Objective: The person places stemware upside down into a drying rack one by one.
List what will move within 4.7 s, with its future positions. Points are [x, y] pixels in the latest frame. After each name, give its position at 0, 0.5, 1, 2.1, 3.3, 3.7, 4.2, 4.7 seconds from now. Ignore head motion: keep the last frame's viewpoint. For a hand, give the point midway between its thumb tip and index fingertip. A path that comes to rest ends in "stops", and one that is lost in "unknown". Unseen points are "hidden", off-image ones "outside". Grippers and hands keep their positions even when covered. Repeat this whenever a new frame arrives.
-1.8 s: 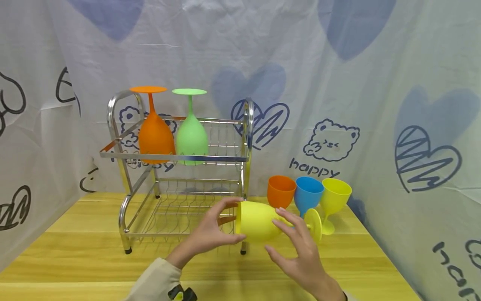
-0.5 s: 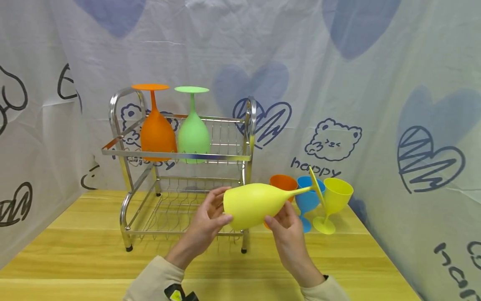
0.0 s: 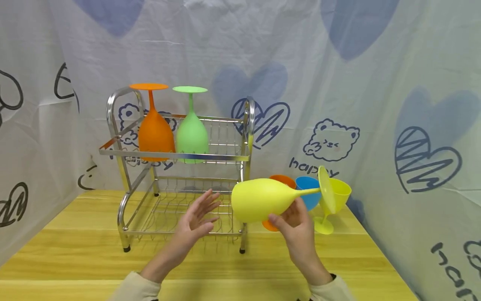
pale yellow plastic goblet: [271, 198] [280, 183] [278, 162] [242, 120] [219, 124] [221, 130] [223, 130] [224, 133]
left hand: [215, 202] [145, 166] [115, 136] [122, 136] [122, 138] stops
right hand: [270, 199] [278, 184] [278, 165] [245, 123] [220, 128] [221, 133] [222, 134] [242, 132]

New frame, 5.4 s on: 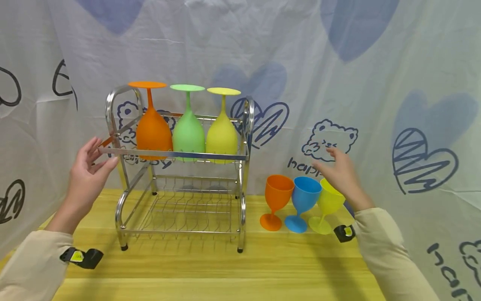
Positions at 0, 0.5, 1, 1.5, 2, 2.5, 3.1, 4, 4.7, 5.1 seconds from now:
bright yellow plastic goblet: [330, 199] [330, 199] [330, 199] [330, 197] [334, 198] [335, 198] [320, 202] [281, 216] [260, 234] [258, 234]
left hand: [111, 147] [112, 161] [114, 172] [152, 202] [161, 205] [163, 207] [190, 207] [232, 214] [248, 227] [247, 226]
right hand: [315, 156] [334, 175] [331, 190] [326, 196] [332, 200] [334, 198] [317, 201] [278, 218] [254, 234] [254, 234]

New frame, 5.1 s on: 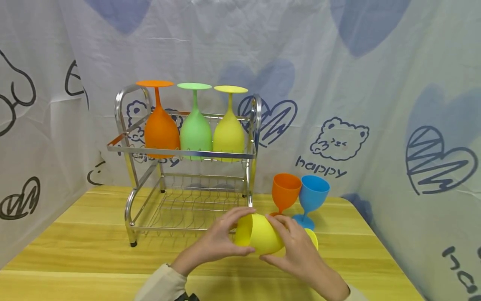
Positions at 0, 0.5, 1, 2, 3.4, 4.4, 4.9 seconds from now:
bright yellow plastic goblet: [265, 236] [260, 208] [263, 208] [257, 219] [207, 211] [168, 202] [164, 205]
left hand: [253, 225] [233, 200] [233, 200] [149, 194] [136, 196] stops
right hand: [261, 233] [270, 225] [266, 205] [257, 216] [213, 210] [171, 201] [166, 199]

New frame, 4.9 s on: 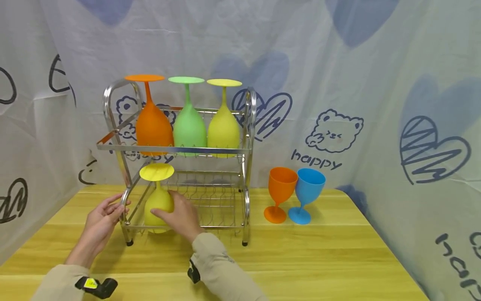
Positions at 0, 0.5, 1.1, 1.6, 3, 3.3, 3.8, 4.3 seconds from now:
left hand: [129, 195] [129, 194] [129, 196] [124, 198] [183, 216] [188, 219] [186, 216] [194, 207]
right hand: [161, 197] [159, 198] [166, 198] [192, 208] [308, 184] [307, 187] [309, 189] [300, 195]

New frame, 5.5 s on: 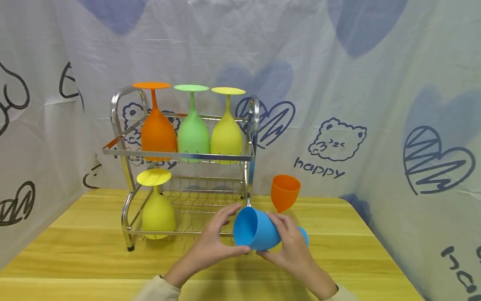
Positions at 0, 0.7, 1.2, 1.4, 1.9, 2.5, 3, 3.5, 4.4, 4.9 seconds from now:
blue plastic goblet: [262, 231] [258, 238] [258, 229] [258, 220] [258, 216] [257, 219] [256, 220] [254, 220] [237, 218] [209, 210]
left hand: [245, 221] [250, 226] [241, 217] [232, 209] [229, 209] [225, 207] [195, 206] [133, 202] stops
right hand: [259, 230] [255, 235] [258, 231] [265, 230] [267, 215] [262, 208] [258, 213] [250, 215] [234, 213] [210, 207]

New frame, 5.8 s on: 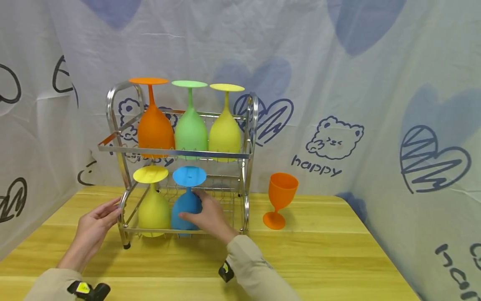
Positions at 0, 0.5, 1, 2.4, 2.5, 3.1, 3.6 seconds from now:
left hand: [127, 198] [127, 199] [127, 202] [157, 213] [162, 214] [179, 226] [181, 223]
right hand: [187, 198] [188, 200] [200, 197] [285, 189] [284, 189] [278, 192] [281, 198]

